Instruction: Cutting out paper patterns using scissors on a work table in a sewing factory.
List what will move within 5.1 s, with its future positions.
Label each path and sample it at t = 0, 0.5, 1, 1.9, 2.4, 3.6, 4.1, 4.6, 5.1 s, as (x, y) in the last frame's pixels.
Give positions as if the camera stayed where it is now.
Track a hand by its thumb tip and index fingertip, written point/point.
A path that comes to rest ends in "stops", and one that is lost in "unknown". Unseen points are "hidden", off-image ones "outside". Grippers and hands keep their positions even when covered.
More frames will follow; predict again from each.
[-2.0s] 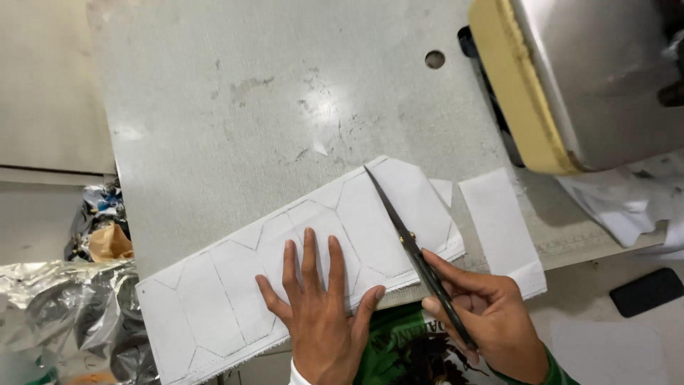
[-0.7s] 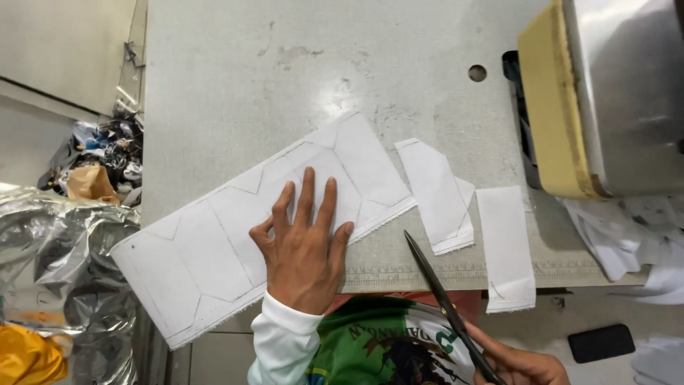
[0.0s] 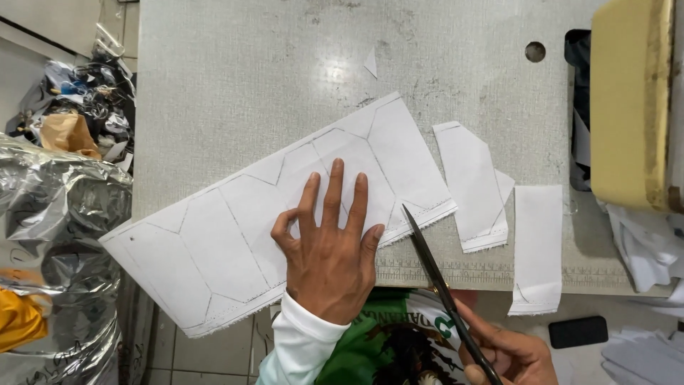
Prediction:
black tailor scissors: (445, 296) (448, 296) (443, 290) (440, 281) (436, 283) (429, 261) (430, 256) (425, 252) (422, 240)
right hand: (465, 371)/(467, 305) (475, 376)/(475, 308) (462, 361)/(464, 299) (461, 349)/(461, 292) (455, 349)/(461, 297) (450, 330)/(447, 274) (448, 325)/(448, 269) (442, 321)/(441, 265) (442, 308)/(439, 253)

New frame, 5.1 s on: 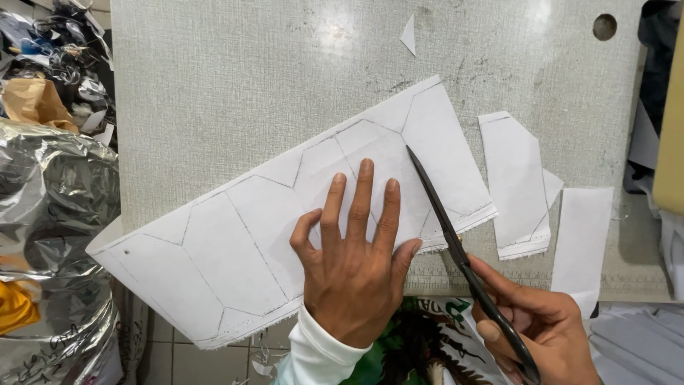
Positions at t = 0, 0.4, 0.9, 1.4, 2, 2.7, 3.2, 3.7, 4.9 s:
black tailor scissors: (453, 242) (454, 243) (454, 236) (444, 221) (436, 208) (450, 216) (521, 225) (466, 301) (459, 296)
long white marked pattern strip: (294, 215) (293, 216) (294, 216) (294, 217) (298, 222) (326, 233) (285, 206) (281, 233) (272, 226)
rectangular white pattern piece: hidden hidden hidden hidden hidden (471, 170) (490, 168) stops
left hand: (417, 233)/(394, 183) (417, 234)/(395, 183) (417, 233)/(395, 185) (418, 235)/(395, 186) (417, 246)/(398, 197) (415, 268)/(408, 215) (382, 204)/(358, 153) (385, 248)/(371, 196) (386, 239)/(371, 191)
right hand: (479, 322)/(471, 255) (476, 322)/(473, 255) (477, 315)/(472, 248) (464, 296)/(461, 230) (457, 286)/(454, 218) (458, 281)/(449, 211) (526, 308)/(533, 232) outside/(499, 309) (492, 377)/(487, 302)

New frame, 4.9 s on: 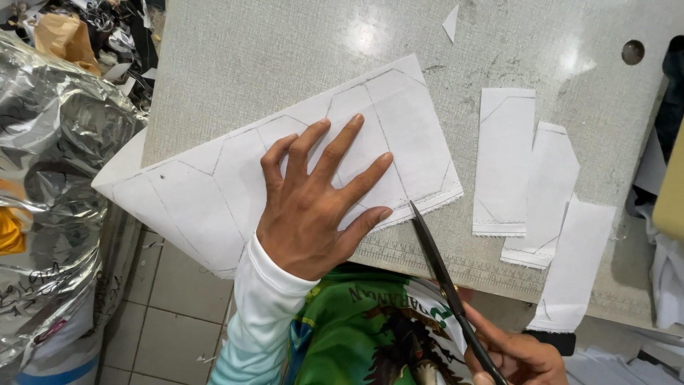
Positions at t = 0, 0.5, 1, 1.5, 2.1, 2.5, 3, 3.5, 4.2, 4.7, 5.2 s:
black tailor scissors: (448, 289) (449, 289) (450, 284) (448, 284) (439, 277) (438, 273) (436, 268) (434, 259) (431, 249) (428, 239) (426, 238)
left hand: (395, 206)/(388, 159) (393, 207)/(388, 158) (394, 206)/(390, 157) (393, 207)/(389, 156) (394, 208)/(390, 157) (394, 208)/(390, 154) (394, 209)/(371, 140) stops
right hand: (468, 369)/(474, 299) (477, 376)/(477, 305) (470, 367)/(476, 296) (467, 373)/(480, 298) (460, 365)/(466, 294) (466, 358)/(468, 292) (453, 349)/(467, 285) (448, 336)/(457, 272) (444, 325)/(451, 264) (444, 313)/(447, 252) (438, 311)/(445, 256)

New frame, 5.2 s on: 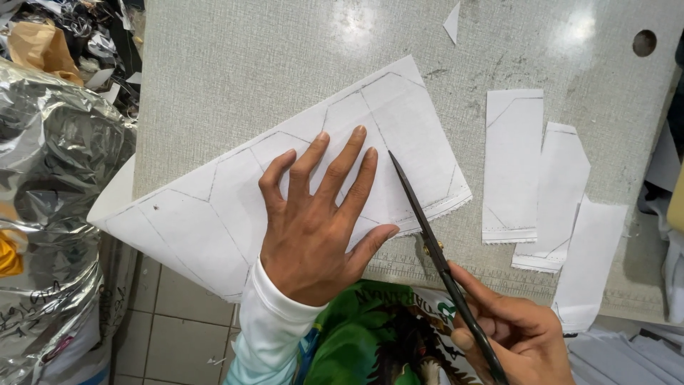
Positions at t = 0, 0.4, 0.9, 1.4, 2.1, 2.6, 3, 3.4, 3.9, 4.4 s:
black tailor scissors: (433, 246) (430, 237) (428, 234) (425, 229) (422, 219) (420, 208) (418, 205) (416, 191) (415, 180) (454, 216)
long white marked pattern strip: (286, 186) (286, 188) (287, 186) (286, 188) (286, 188) (287, 188) (286, 186) (289, 186) (279, 192) (282, 217)
rectangular white pattern piece: hidden hidden hidden hidden hidden hidden hidden hidden (425, 136) (449, 138)
left hand: (399, 227)/(372, 154) (399, 228)/(373, 154) (399, 228)/(372, 155) (399, 229)/(372, 156) (400, 229)/(372, 157) (401, 228)/(375, 157) (400, 228)/(375, 157) (401, 226)/(377, 157) (404, 229)/(382, 160) (409, 245)/(388, 171)
right hand: (450, 323)/(452, 264) (447, 317)/(446, 254) (446, 315)/(446, 247) (443, 311)/(443, 245) (443, 300)/(442, 233) (442, 286)/(437, 221) (441, 284)/(434, 220) (440, 269)/(433, 203) (437, 259)/(428, 192) (455, 295)/(467, 214)

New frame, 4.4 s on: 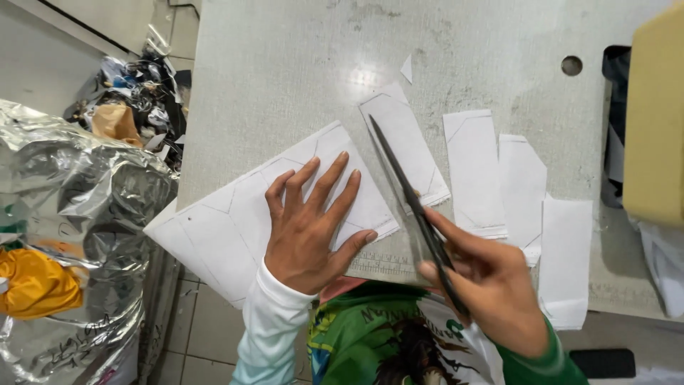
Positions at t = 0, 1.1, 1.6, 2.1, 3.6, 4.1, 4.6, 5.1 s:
black tailor scissors: (417, 209) (575, 249) (477, 283) (461, 284) (460, 280) (455, 275) stops
long white marked pattern strip: (276, 212) (307, 157) (305, 181) stops
rectangular white pattern piece: (406, 148) (483, 92) stops
left hand: (378, 231)/(357, 175) (335, 179)/(324, 135) (348, 205)/(334, 167) (349, 209)/(335, 172) (354, 215)/(335, 174) stops
right hand: (422, 274)/(430, 208) (564, 338)/(586, 267) (515, 365)/(490, 303) (480, 353)/(477, 293) (484, 360)/(481, 294) (468, 342)/(474, 284) (466, 347)/(476, 287) (461, 340)/(473, 282)

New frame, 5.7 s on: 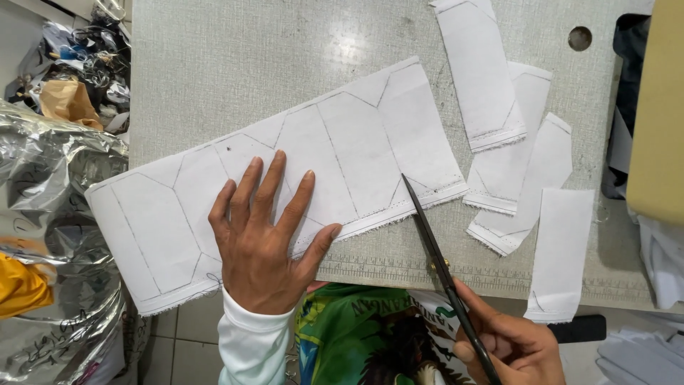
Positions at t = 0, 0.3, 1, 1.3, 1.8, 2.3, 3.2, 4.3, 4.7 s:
black tailor scissors: (440, 266) (440, 263) (437, 259) (435, 255) (433, 251) (431, 249) (428, 243) (426, 228) (425, 225)
left hand: (340, 222)/(312, 177) (339, 224)/(313, 177) (340, 226)/(314, 179) (341, 227)/(313, 180) (342, 228)/(313, 182) (342, 229)/(313, 183) (343, 233)/(315, 186) (344, 238)/(316, 191) (344, 239)/(317, 192)
right hand: (452, 341)/(463, 280) (453, 331)/(462, 273) (452, 332)/(457, 273) (451, 331)/(456, 268) (449, 326)/(453, 264) (448, 328)/(453, 263) (439, 316)/(447, 254) (433, 300)/(439, 238) (431, 297)/(436, 235)

